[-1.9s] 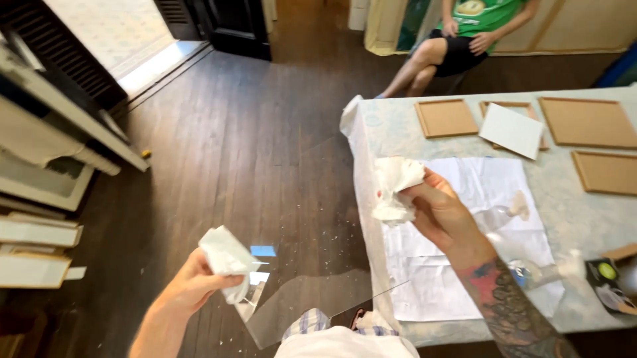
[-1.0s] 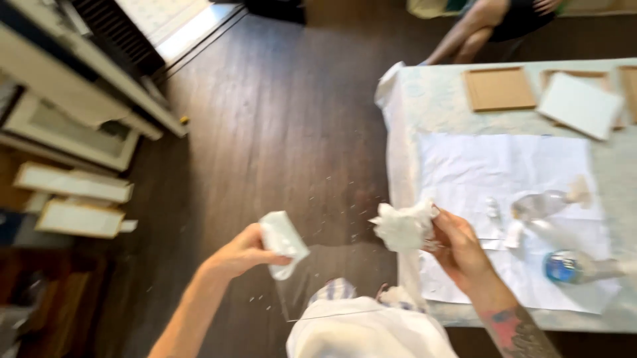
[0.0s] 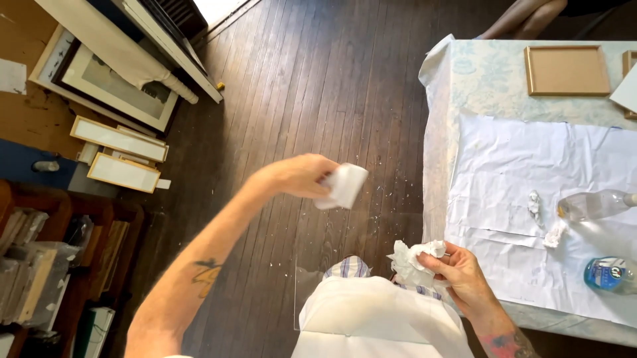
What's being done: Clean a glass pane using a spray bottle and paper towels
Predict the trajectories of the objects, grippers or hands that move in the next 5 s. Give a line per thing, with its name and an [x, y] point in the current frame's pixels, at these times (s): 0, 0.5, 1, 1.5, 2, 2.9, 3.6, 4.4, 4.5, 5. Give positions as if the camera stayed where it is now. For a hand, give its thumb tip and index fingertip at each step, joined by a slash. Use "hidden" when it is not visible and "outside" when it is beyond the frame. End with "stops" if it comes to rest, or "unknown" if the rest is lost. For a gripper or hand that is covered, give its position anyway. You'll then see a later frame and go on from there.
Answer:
clear glass pane: [358, 266] [366, 269] [373, 277] [378, 282] [379, 282] [368, 277] [360, 271] [363, 257] [378, 243] [429, 225]
folded paper towel: [342, 186] [380, 205] [396, 219] [401, 226] [406, 230] [384, 219] [379, 215] [357, 207] [348, 194] [330, 208]
crumpled paper towel: [415, 263] [421, 263] [422, 262] [428, 259] [435, 247] [449, 274] [429, 311] [435, 297] [442, 265] [573, 204]
left hand: [324, 191]/[333, 192] [379, 190]/[376, 199] [389, 208]/[373, 215] [391, 223]/[393, 224] [395, 225]/[398, 223] [370, 222]/[373, 214] [363, 216]/[370, 210] [351, 206]/[349, 206] [344, 198]/[341, 202] [330, 208]/[334, 207]
right hand: [421, 258]/[418, 250] [425, 260]/[426, 253] [425, 260]/[426, 251] [428, 257]/[428, 255] [438, 242]/[434, 239] [464, 264]/[454, 273] [415, 316]/[418, 310] [422, 299]/[424, 292] [435, 273]/[437, 266] [553, 214]/[555, 204]

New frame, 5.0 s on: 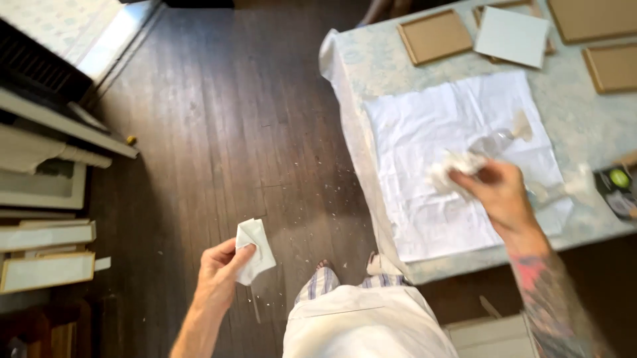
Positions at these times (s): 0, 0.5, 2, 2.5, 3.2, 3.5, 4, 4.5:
clear glass pane: [348, 234] [320, 269] [334, 303] [331, 296] [329, 300] [328, 299] [332, 293] [336, 297]
folded paper towel: [255, 251] [264, 281] [331, 232] [321, 227] [323, 230] [319, 228] [327, 223] [326, 231]
crumpled paper towel: [454, 173] [363, 232] [366, 255] [400, 213] [353, 234] [362, 252] [350, 224] [352, 225]
left hand: [254, 251]/[260, 247] [260, 280]/[269, 274] [324, 228]/[320, 238] [313, 231]/[309, 239] [312, 231]/[311, 239] [306, 233]/[304, 240] [315, 233]/[316, 240] [317, 237]/[318, 242]
right hand: [442, 187]/[442, 177] [371, 223]/[363, 225] [354, 245]/[356, 242] [402, 203]/[398, 205] [356, 222]/[354, 232] [379, 238]/[367, 251] [349, 231]/[347, 223] [352, 222]/[350, 218]

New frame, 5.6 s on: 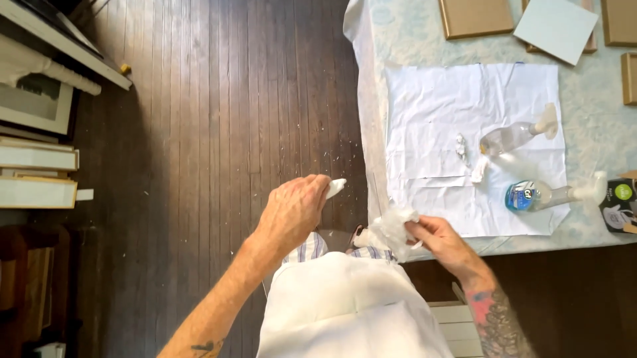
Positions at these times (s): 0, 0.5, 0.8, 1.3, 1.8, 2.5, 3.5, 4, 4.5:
clear glass pane: [330, 257] [332, 263] [329, 259] [332, 262] [330, 259] [325, 265] [318, 266] [317, 266] [321, 257]
folded paper towel: [335, 187] [335, 196] [334, 191] [336, 191] [334, 195] [310, 201] [315, 202] [321, 200] [324, 194]
crumpled paper towel: [392, 229] [373, 225] [388, 226] [373, 237] [370, 234] [363, 231] [362, 252] [369, 268] [374, 268]
left hand: [324, 192]/[323, 200] [327, 196]/[325, 201] [326, 196]/[322, 202] [327, 196]/[325, 203] [326, 196]/[323, 204] [318, 204]/[310, 208] [320, 200]/[311, 208] [324, 197]/[318, 203] [329, 198]/[324, 203]
right hand: [407, 226]/[397, 227] [387, 214]/[385, 223] [419, 213]/[390, 220] [378, 244]/[372, 220] [369, 237]/[362, 225] [358, 242]/[359, 236] [356, 260]/[356, 234] [359, 272]/[364, 238] [360, 279]/[368, 236]

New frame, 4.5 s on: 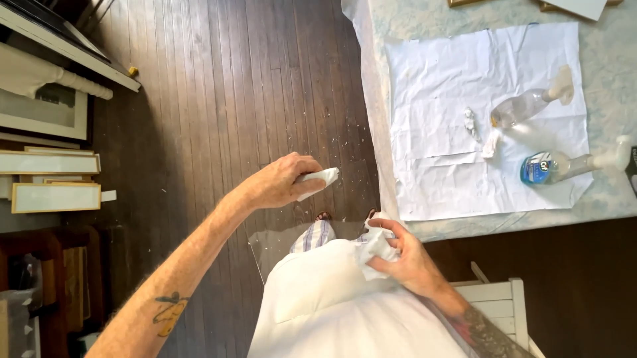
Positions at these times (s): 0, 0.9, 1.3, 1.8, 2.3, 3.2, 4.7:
folded paper towel: [320, 181] [324, 182] [325, 185] [331, 183] [332, 185] [326, 177] [328, 181]
crumpled paper towel: [376, 253] [376, 250] [368, 231] [379, 236] [373, 228] [405, 231] [415, 189]
left hand: [325, 185]/[321, 190] [327, 180]/[322, 188] [329, 187]/[326, 190] [336, 188]/[329, 191] [339, 187]/[334, 190] [332, 181]/[325, 186] [329, 175]/[327, 186]
right hand: [362, 264]/[369, 221] [368, 260]/[371, 225] [357, 247]/[368, 210] [363, 248]/[374, 208] [362, 243]/[376, 203] [420, 225]/[405, 217] [430, 178]/[402, 168]

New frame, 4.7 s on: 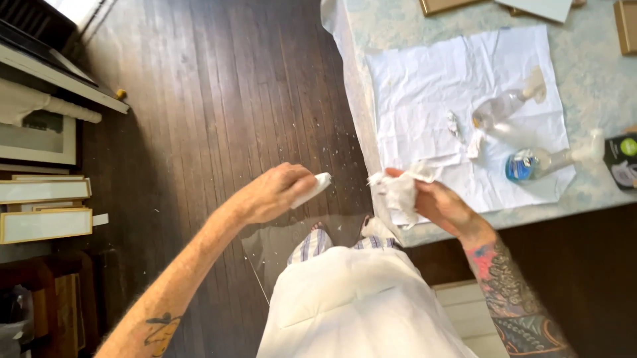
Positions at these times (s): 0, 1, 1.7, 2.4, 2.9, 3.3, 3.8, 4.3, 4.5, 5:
clear glass pane: [318, 249] [318, 249] [319, 245] [316, 246] [317, 248] [314, 249] [307, 253] [302, 235] [283, 186] [300, 198]
folded paper towel: [314, 188] [310, 190] [308, 186] [308, 187] [314, 190] [310, 189] [299, 191] [270, 184] [212, 159] [234, 203]
crumpled paper towel: [400, 191] [374, 189] [392, 176] [361, 199] [355, 177] [360, 224] [357, 221] [382, 243] [412, 223] [372, 171]
left hand: [313, 182]/[313, 194] [313, 188]/[315, 190] [310, 183]/[311, 190] [310, 184]/[314, 187] [316, 185]/[318, 188] [313, 185]/[314, 190] [305, 190]/[302, 195] [278, 181]/[268, 193] [223, 151]/[230, 156] [227, 188]/[235, 187]
right hand: [414, 179]/[387, 171] [382, 176]/[364, 173] [398, 179]/[397, 199] [395, 192]/[375, 202] [346, 185]/[361, 156] [360, 237]/[367, 220] [350, 245]/[359, 240] [390, 262]/[387, 250] [430, 222]/[426, 224] [402, 173]/[390, 170]

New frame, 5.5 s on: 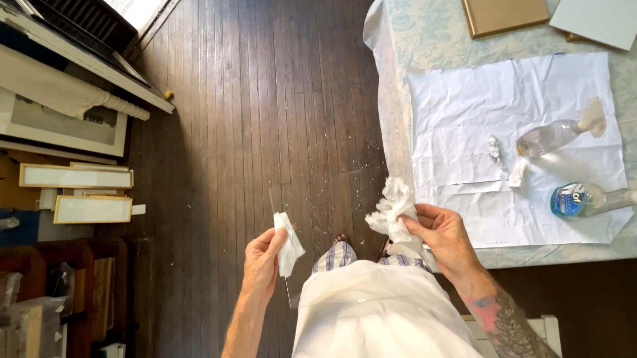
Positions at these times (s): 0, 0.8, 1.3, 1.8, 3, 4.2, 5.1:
clear glass pane: [346, 241] [338, 266] [344, 265] [343, 256] [349, 280] [347, 272] [346, 273]
folded paper towel: [289, 244] [318, 211] [316, 196] [317, 174] [337, 223] [338, 213] [341, 215]
crumpled paper towel: [395, 212] [385, 235] [389, 238] [392, 238] [434, 155] [436, 277] [300, 281]
left hand: [281, 229]/[291, 226] [316, 197]/[319, 205] [307, 192]/[315, 186] [301, 183]/[307, 168] [320, 224]/[334, 217] [326, 212]/[335, 211] [328, 212]/[327, 219]
right hand: [400, 222]/[401, 209] [393, 246]/[393, 236] [397, 250]/[398, 238] [404, 252]/[402, 236] [438, 156]/[441, 153] [443, 279]/[442, 264] [333, 285]/[332, 289]

